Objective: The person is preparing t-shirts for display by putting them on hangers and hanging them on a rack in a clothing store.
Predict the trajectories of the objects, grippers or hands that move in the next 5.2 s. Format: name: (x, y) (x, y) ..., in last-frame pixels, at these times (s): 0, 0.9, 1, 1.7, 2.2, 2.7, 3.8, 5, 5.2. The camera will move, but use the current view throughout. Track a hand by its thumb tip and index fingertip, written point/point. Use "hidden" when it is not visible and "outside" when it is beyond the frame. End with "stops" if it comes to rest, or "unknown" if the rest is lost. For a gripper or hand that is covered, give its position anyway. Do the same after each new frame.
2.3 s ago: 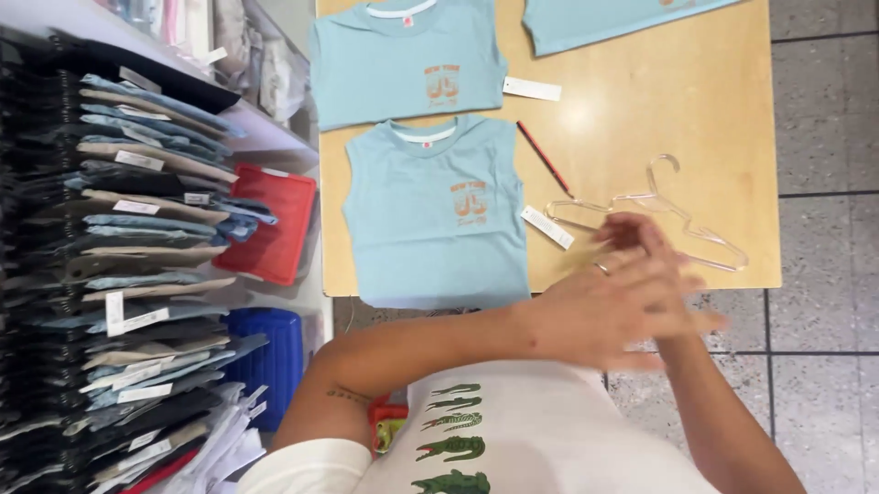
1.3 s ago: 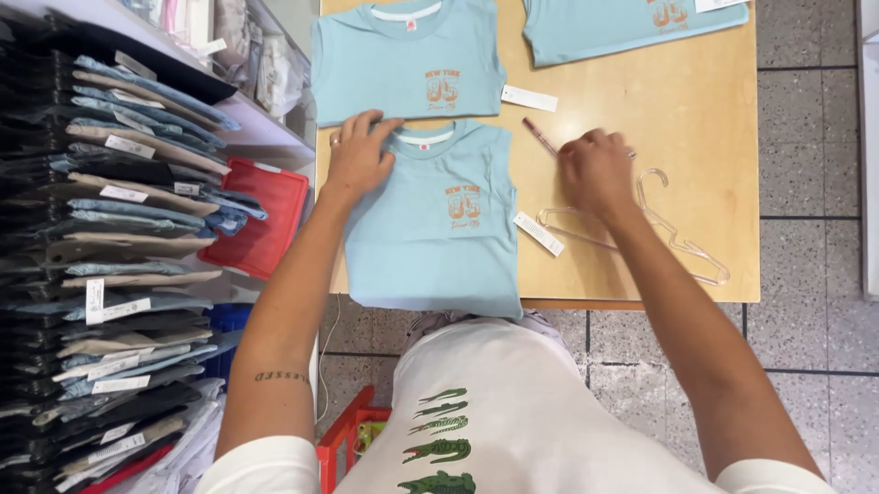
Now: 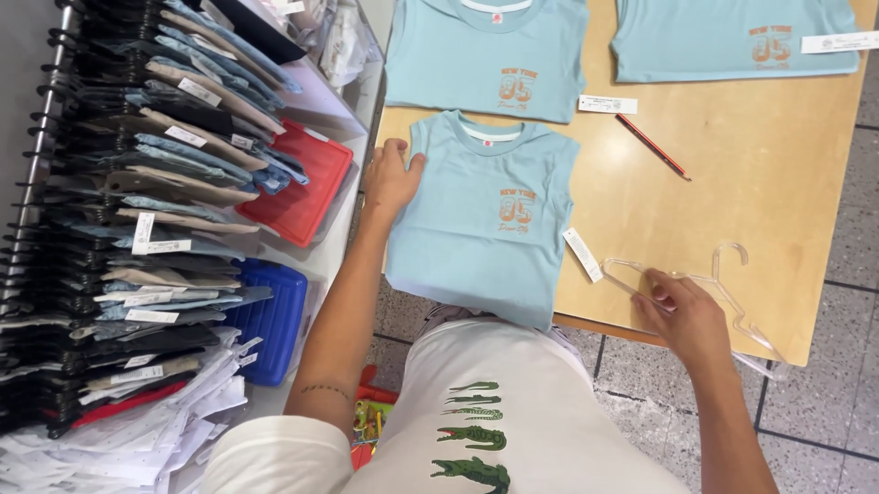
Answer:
light blue sleeveless t-shirt: (481, 220) (481, 220) (481, 221) (478, 225) (480, 224) (483, 224) (483, 243) (543, 246) (551, 251)
clear plastic hanger: (698, 302) (737, 302) (752, 318) (759, 344) (735, 299) (705, 258) (670, 199) (626, 227) (608, 273)
left hand: (418, 154)/(404, 147) (415, 157)/(417, 156) (416, 153)/(416, 152) (428, 165)/(421, 173) (418, 168)/(427, 170) (446, 141)/(452, 138) (479, 224)/(424, 211) (503, 240)/(464, 230) (526, 220)/(483, 224)
right hand: (638, 299)/(645, 279) (763, 298)/(761, 288) (800, 300)/(799, 291) (842, 315)/(815, 320) outside/(860, 329) outside (765, 245)/(777, 236) (664, 291)/(627, 276) (596, 335)/(565, 263)

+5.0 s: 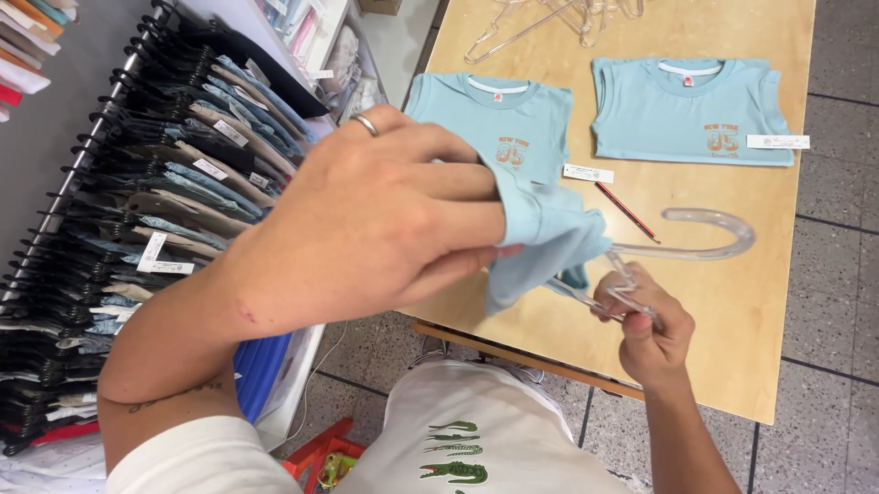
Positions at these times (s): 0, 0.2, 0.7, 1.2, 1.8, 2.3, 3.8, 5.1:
light blue sleeveless t-shirt: (536, 247) (544, 253) (479, 220) (540, 243) (525, 255) (486, 254) (167, 310) (147, 250)
clear plastic hanger: (604, 261) (582, 261) (472, 161) (555, 209) (563, 232) (538, 224) (261, 221) (199, 161)
left hand: (505, 240)/(476, 230) (523, 229)/(490, 229) (442, 172)/(397, 173) (484, 230)/(483, 175) (499, 247)/(498, 208) (476, 236)/(475, 182) (199, 268)/(207, 249) (348, 364)/(344, 365)
right hand: (637, 318)/(606, 308) (578, 355)/(553, 291) (612, 289)/(612, 270) (597, 262)/(609, 227) (591, 243)/(587, 266) (529, 262)/(527, 250) (323, 223)/(294, 193) (210, 172)/(238, 179)

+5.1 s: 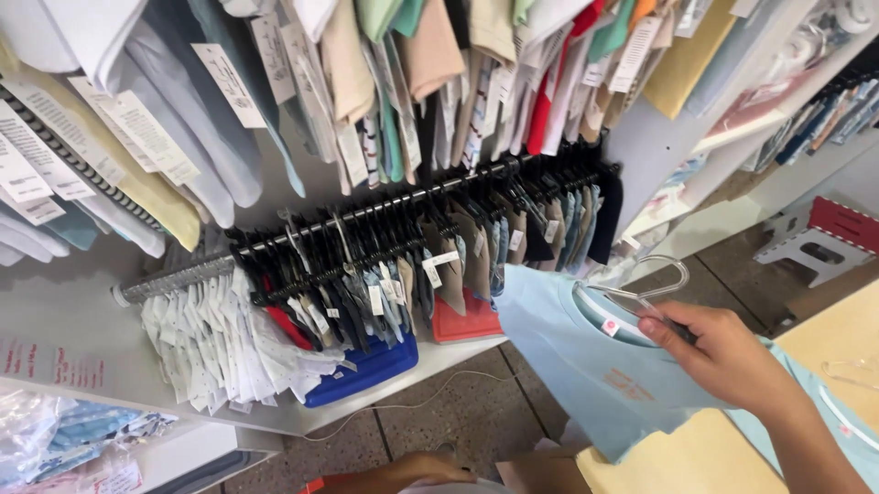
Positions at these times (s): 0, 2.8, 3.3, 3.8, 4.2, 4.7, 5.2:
light blue sleeveless t-shirt: (604, 364) hidden (455, 6) outside hidden hidden hidden
left hand: (479, 492)/(456, 475) outside outside (515, 172)/(501, 151) (499, 395)/(501, 396) (585, 474)/(588, 486) outside

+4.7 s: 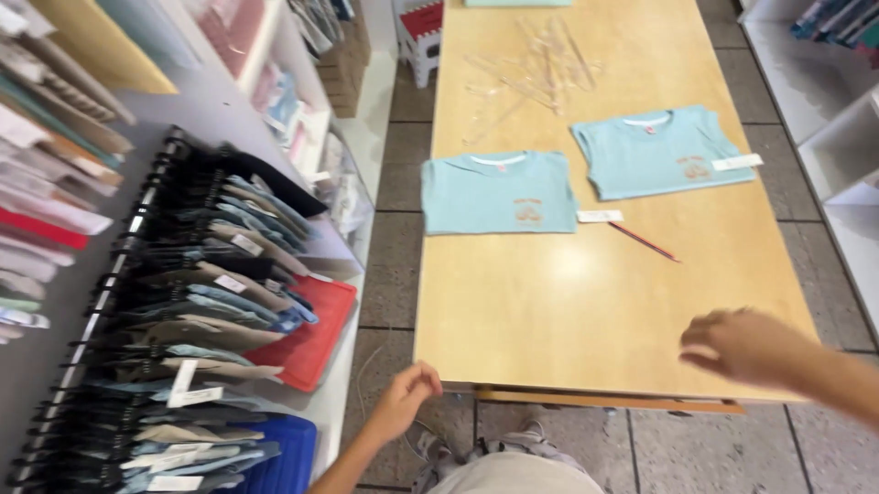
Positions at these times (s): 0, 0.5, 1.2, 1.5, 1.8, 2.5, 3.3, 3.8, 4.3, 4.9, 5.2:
light blue sleeveless t-shirt: (499, 193) (499, 193) (501, 231) (516, 291) (517, 298) (533, 299) (665, 289) (641, 284) (651, 336) (526, 309) (519, 302)
red and black pencil: (644, 242) (644, 242) (644, 242) (644, 242) (649, 249) (707, 256) stops
left hand: (429, 386)/(437, 391) (505, 353)/(495, 323) (497, 349)/(490, 318) (485, 272)/(479, 239) (489, 280)/(480, 249) (521, 277)/(532, 272) (543, 259)/(559, 239) (548, 252)/(548, 238) (579, 293)/(569, 268) (525, 300)/(507, 266) (525, 297)/(505, 261)
right hand: (680, 361)/(683, 356) (645, 262)/(653, 258) (533, 305)/(535, 278) (543, 374)/(546, 351) (633, 275)/(632, 258) (641, 275)/(644, 231) (841, 284)/(823, 272) (818, 266)/(801, 249) (847, 301)/(809, 273) (590, 291)/(587, 257) (599, 290)/(606, 256)

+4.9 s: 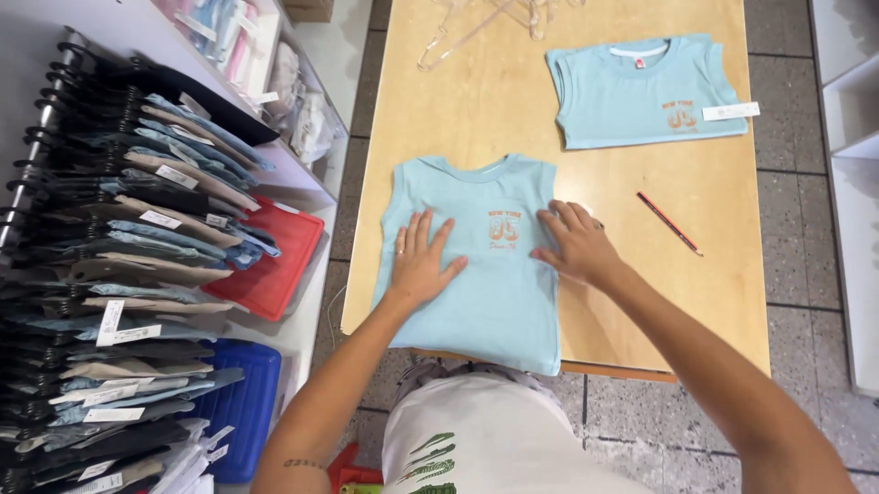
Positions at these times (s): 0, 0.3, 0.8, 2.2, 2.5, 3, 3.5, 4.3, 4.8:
clear plastic hanger: outside outside outside outside outside outside outside (560, 102) (554, 186)
left hand: (466, 257)/(451, 217) (467, 253)/(451, 211) (480, 175)/(481, 154) (479, 192)/(479, 157) (477, 192)/(480, 172) (479, 196)/(481, 172) (480, 195)/(483, 169) (482, 196)/(478, 187) (482, 212)/(480, 196)
right hand: (537, 250)/(541, 213) (548, 249)/(563, 212) (561, 245)/(573, 217) (503, 168)/(494, 162) (528, 75)/(522, 80) (522, 38)/(529, 13) (521, 33)/(518, 32) (522, 200)/(523, 192) (504, 261)/(507, 252)

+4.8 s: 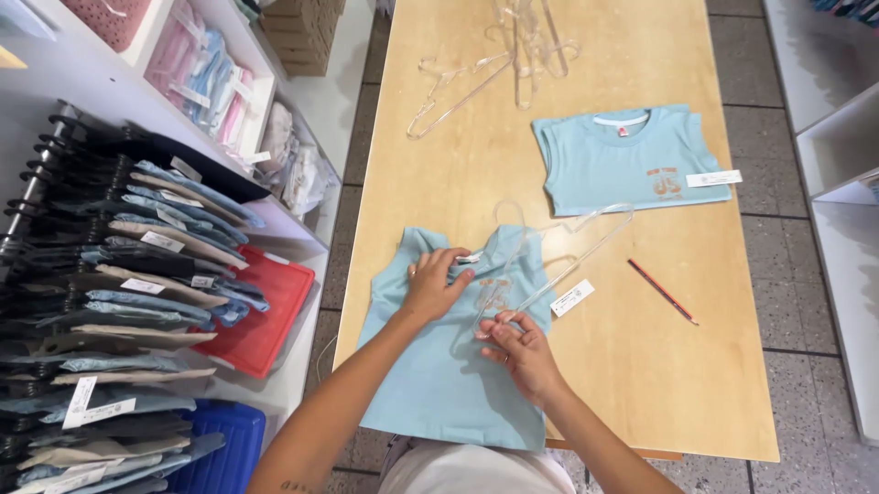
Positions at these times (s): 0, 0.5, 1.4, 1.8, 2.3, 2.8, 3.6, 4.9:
light blue sleeveless t-shirt: (456, 336) (456, 336) (463, 338) (459, 333) (449, 335) (448, 342) (450, 356) (463, 321)
clear plastic hanger: (543, 263) (535, 264) (590, 367) (607, 352) (594, 317) (598, 312) (576, 303) (624, 275)
left hand: (472, 276)/(471, 259) (478, 293)/(483, 293) (477, 264)/(459, 249) (469, 231)/(460, 234) (427, 237)/(435, 225) (438, 251)/(454, 261) (448, 286)/(473, 269) (501, 248)/(527, 238)
right hand: (496, 328)/(499, 318) (532, 334)/(545, 307) (624, 369)/(619, 404) (632, 365)/(625, 398) (637, 329)/(623, 347) (640, 313)/(632, 339) (619, 301)/(616, 324) (693, 291)/(674, 302)

